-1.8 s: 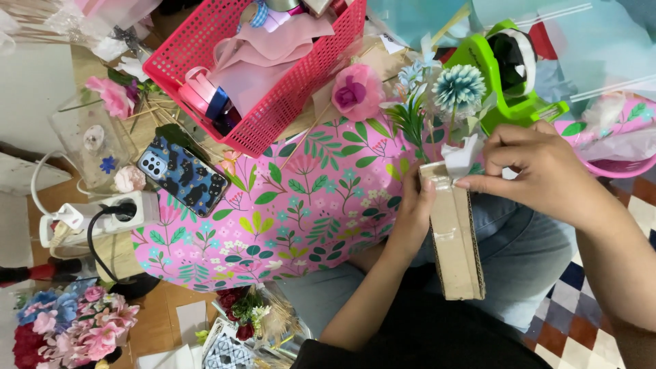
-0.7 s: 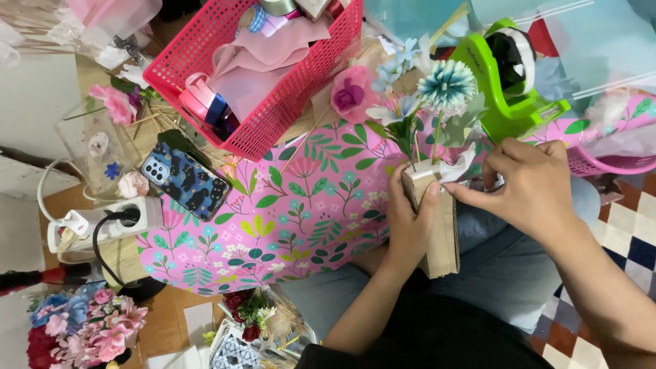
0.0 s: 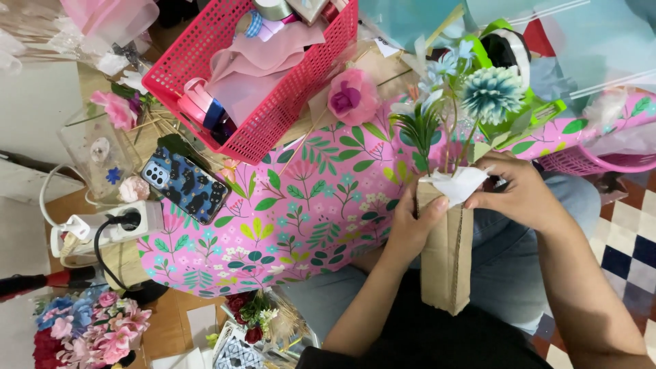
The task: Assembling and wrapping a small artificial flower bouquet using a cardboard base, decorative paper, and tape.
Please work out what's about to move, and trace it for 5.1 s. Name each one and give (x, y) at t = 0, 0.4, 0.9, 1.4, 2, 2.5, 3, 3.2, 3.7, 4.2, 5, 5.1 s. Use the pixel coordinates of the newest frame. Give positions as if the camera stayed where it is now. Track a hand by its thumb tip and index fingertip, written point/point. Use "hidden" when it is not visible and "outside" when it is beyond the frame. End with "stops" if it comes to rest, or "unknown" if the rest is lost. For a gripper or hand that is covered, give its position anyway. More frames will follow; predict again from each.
artificial flower bouquet on cardboard base: (446, 190) (436, 190) (405, 198) (361, 193) (356, 196) (356, 193) (384, 163) stops
white tissue paper piece: hidden (415, 65) (415, 65) (415, 65) (398, 70) (420, 86) (454, 105) (425, 139) (417, 176) (410, 186) (379, 134) (372, 132)
left hand: (442, 205)/(434, 177) (410, 194)/(420, 173) (379, 192)/(412, 196) (355, 197)/(354, 174) (378, 202)/(352, 166) (377, 197)/(343, 166) (392, 155)/(357, 129) (444, 197)/(376, 132) (401, 190)/(398, 155) (431, 214)/(368, 176) (377, 175)/(380, 164) (387, 171)/(383, 158)
right hand: (466, 207)/(470, 186) (438, 206)/(462, 198) (437, 215)/(461, 213) (448, 136)/(454, 132) (418, 85)/(425, 74) (454, 94)/(458, 79) (483, 117)/(494, 114) (461, 152)/(470, 146) (452, 182)/(451, 176) (444, 200)/(451, 193) (414, 138)/(415, 139) (400, 135)/(401, 138)

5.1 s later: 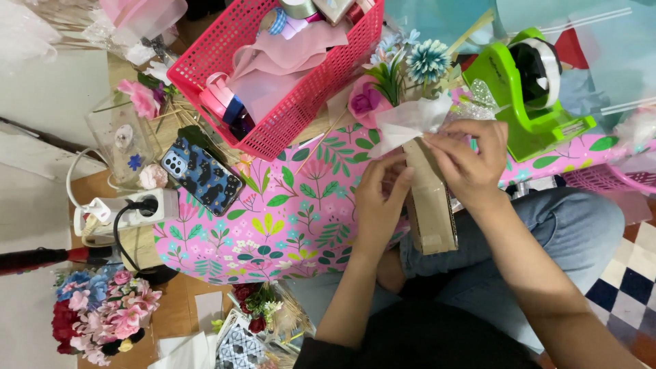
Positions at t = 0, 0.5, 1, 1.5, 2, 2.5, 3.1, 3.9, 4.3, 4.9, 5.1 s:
artificial flower bouquet on cardboard base: (421, 156) (421, 156) (421, 156) (415, 164) (429, 151) (417, 158) (430, 160) (425, 162) (435, 161) (450, 164) (454, 165)
white tissue paper piece: (402, 126) (401, 140) (403, 129) (400, 131) (417, 176) (407, 165) (438, 182) (434, 180) (436, 177) (434, 175) (432, 172)
left hand: (410, 169)/(407, 156) (423, 158)/(379, 117) (415, 123)/(395, 99) (421, 165)/(384, 136) (437, 195)/(410, 157) (430, 190)/(408, 160) (440, 198)/(407, 159) (440, 200)/(409, 158) (443, 200)/(414, 160) (436, 200)/(415, 164) (436, 197)/(421, 167)
right hand: (427, 133)/(428, 136) (427, 152)/(423, 152) (423, 144)/(426, 141) (420, 147)/(423, 142) (442, 183)/(450, 182) (437, 191)/(434, 183) (459, 187)/(474, 176) (442, 192)/(477, 169) (446, 192)/(465, 158) (569, 119)/(578, 114) (575, 114)/(581, 124)

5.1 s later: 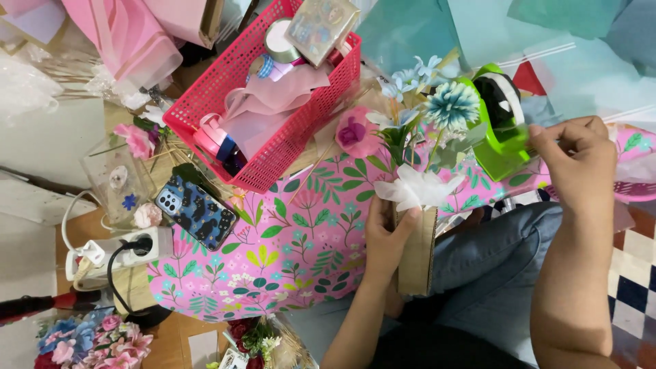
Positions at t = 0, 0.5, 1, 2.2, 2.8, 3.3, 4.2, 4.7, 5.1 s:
artificial flower bouquet on cardboard base: (418, 184) (424, 184) (424, 184) (412, 170) (412, 166) (417, 182) (406, 177) stops
white tissue paper piece: (410, 191) (411, 186) (409, 185) (422, 171) (429, 174) (413, 164) (397, 164) (395, 166) (400, 168)
strip of clear tape: (519, 133) (531, 158) (527, 176) (408, 198) (409, 195) hidden hidden hidden hidden
left hand: (415, 213)/(400, 186) (422, 209)/(407, 183) (421, 208)/(407, 185) (421, 201)/(388, 168) (419, 198)/(382, 167) (418, 197)/(394, 170) (407, 196)/(384, 171) stops
right hand: (533, 132)/(539, 141) (567, 175)/(569, 187) (540, 172)/(549, 192) (420, 199)/(443, 200) (414, 201)/(443, 189) (428, 196)/(434, 197) (416, 185)/(429, 188) (411, 187)/(423, 185) (420, 191)/(430, 192)

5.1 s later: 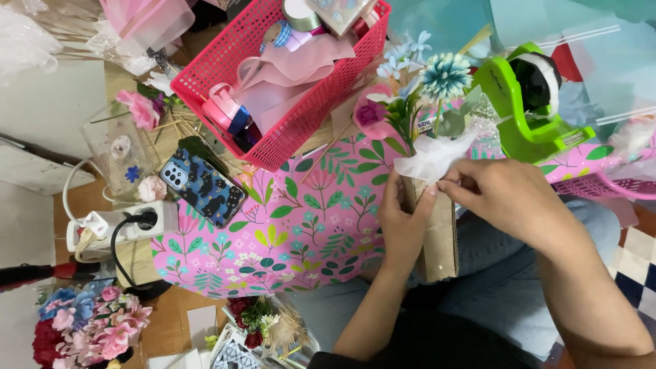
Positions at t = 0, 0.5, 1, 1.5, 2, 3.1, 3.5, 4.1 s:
artificial flower bouquet on cardboard base: (430, 172) (431, 176) (434, 176) (435, 179) (454, 176) (470, 181) (465, 182) (457, 182)
white tissue paper piece: (425, 162) (418, 165) (423, 167) (423, 173) (447, 179) (467, 170) (458, 172) (443, 176)
left hand: (432, 194)/(406, 164) (426, 194)/(406, 166) (430, 197)/(410, 167) (432, 199)/(408, 165) (447, 206)/(422, 167) (417, 195)/(417, 173) (444, 205)/(424, 170) (443, 201)/(436, 175)
right hand: (447, 189)/(456, 191) (444, 191)/(457, 183) (445, 191)/(448, 169) (439, 192)/(451, 172) (456, 197)/(469, 165) (478, 193)/(486, 165) (471, 196)/(481, 163) (465, 200)/(470, 170)

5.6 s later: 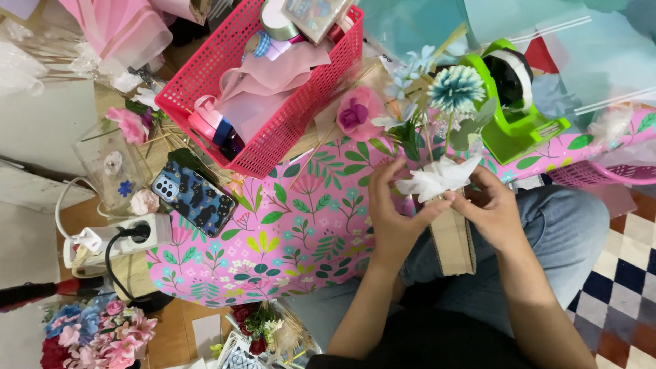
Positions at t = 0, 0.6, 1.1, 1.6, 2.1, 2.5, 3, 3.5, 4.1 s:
artificial flower bouquet on cardboard base: (441, 176) (437, 179) (434, 174) (419, 177) (426, 177) (433, 176) (456, 181) (451, 179) (445, 170)
white tissue paper piece: (430, 181) (423, 179) (421, 168) (407, 160) (407, 156) (419, 155) (448, 157) (451, 164) (450, 175)
strip of clear tape: hidden hidden hidden (537, 120) (548, 148) (550, 158) (477, 202) (448, 192) hidden
left hand: (444, 199)/(402, 162) (418, 178)/(409, 177) (436, 207)/(419, 175) (420, 201)/(399, 177) (426, 200)/(405, 177) (434, 203)/(409, 174) (455, 209)/(409, 165) (454, 210)/(423, 167) (423, 190)/(416, 168)
right hand: (443, 198)/(456, 165) (433, 199)/(453, 160) (514, 159)/(531, 124) (551, 120)/(553, 129) (584, 169)/(583, 188) (575, 155)/(593, 174) (505, 228)/(503, 229) (465, 198)/(471, 200) (458, 191)/(475, 194)

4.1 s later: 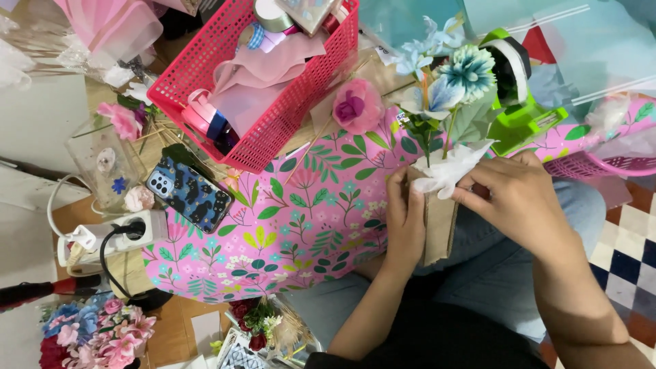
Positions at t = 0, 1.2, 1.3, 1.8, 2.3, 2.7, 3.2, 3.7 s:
artificial flower bouquet on cardboard base: (441, 169) (444, 181) (443, 181) (447, 177) (426, 181) (405, 183) (409, 178) (418, 156)
white tissue paper piece: (446, 174) (434, 189) (435, 184) (444, 210) (417, 196) (393, 182) (402, 179) (410, 170)
sparkly sheer mesh piece: (462, 122) (462, 122) (462, 122) (462, 122) (462, 122) (462, 122) (536, 123) (453, 189)
left hand: (418, 190)/(412, 167) (403, 204)/(416, 185) (429, 214)/(425, 185) (449, 225)/(426, 185) (415, 216)/(402, 189) (398, 205)/(391, 187) (407, 199)/(399, 176) (423, 197)/(404, 167)
right hand: (454, 191)/(471, 194) (465, 203)/(464, 187) (466, 202)/(466, 189) (486, 237)/(490, 184) (473, 213)/(479, 168) (488, 128)/(483, 103) (547, 156)/(559, 151) (465, 205)/(479, 208)

